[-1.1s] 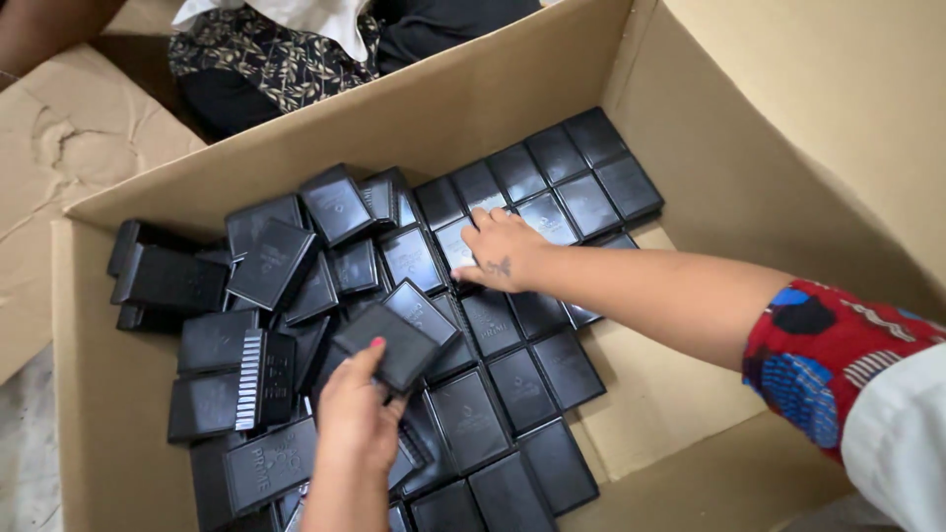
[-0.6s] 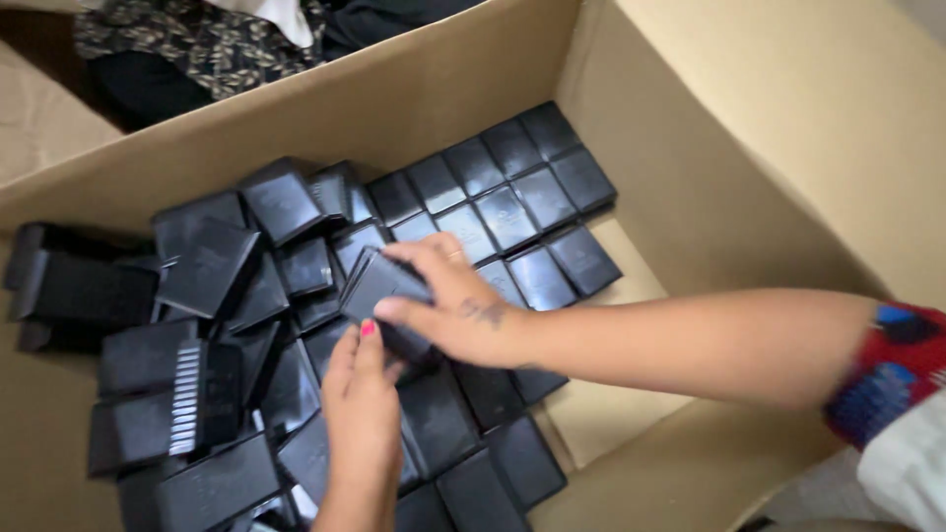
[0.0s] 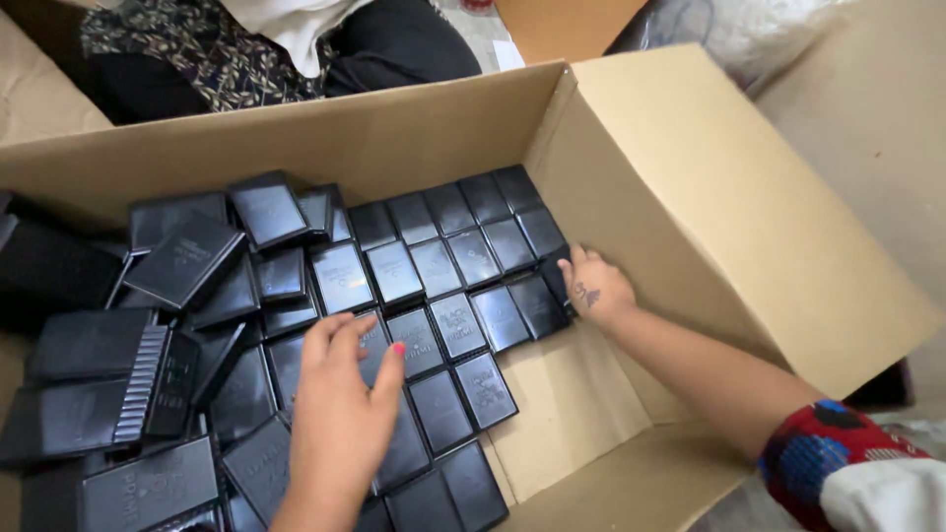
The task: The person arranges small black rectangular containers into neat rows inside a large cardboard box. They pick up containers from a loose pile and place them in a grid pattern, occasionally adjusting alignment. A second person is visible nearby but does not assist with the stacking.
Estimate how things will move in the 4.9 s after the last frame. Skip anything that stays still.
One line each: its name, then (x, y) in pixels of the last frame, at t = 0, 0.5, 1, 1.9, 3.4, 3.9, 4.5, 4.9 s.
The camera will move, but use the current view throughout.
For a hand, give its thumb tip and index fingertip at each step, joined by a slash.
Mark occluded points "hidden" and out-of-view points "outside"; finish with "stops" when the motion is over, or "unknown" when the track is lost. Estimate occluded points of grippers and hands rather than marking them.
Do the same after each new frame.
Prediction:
black rectangular container: (559, 273) (569, 286) (583, 296) (572, 280) stops
black rectangular container: hidden hidden hidden (501, 247) (573, 378) (527, 373) stops
black rectangular container: hidden hidden (597, 455) (597, 455) (597, 455) (573, 458) (505, 376) (609, 356)
black rectangular container: hidden hidden (339, 469) (339, 469) (369, 434) (415, 407) (458, 413) (413, 401)
left hand: (397, 348)/(369, 316) (306, 482)/(303, 438) (316, 493)/(333, 448) outside/(337, 499) (379, 495)/(386, 389) (432, 401)/(425, 339) (479, 392)/(478, 320) (412, 346)/(411, 312)
right hand: (563, 263)/(577, 250) (604, 329)/(586, 299) (628, 329)/(600, 305) (568, 351)/(559, 332) (574, 392)/(576, 381) (562, 474)/(578, 446) (532, 414)/(493, 371) (615, 361)/(628, 383)

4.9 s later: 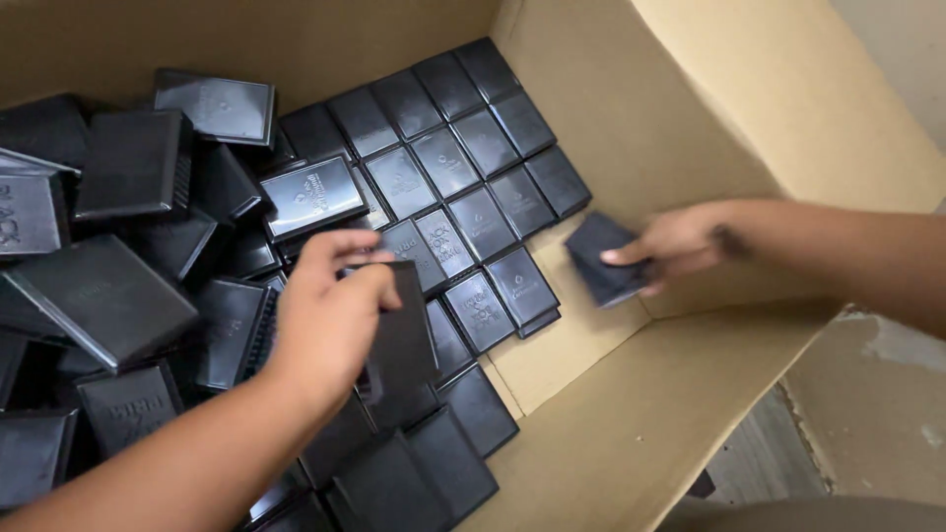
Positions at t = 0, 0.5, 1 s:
black rectangular container: (606, 259) (519, 299) (519, 299)
black rectangular container: (396, 334) (389, 333) (362, 337)
left hand: (385, 276)/(377, 236) (371, 319)/(359, 282) (343, 335)/(322, 305)
right hand: (606, 261)/(617, 280) (492, 241)/(509, 226) (401, 271)/(412, 218)

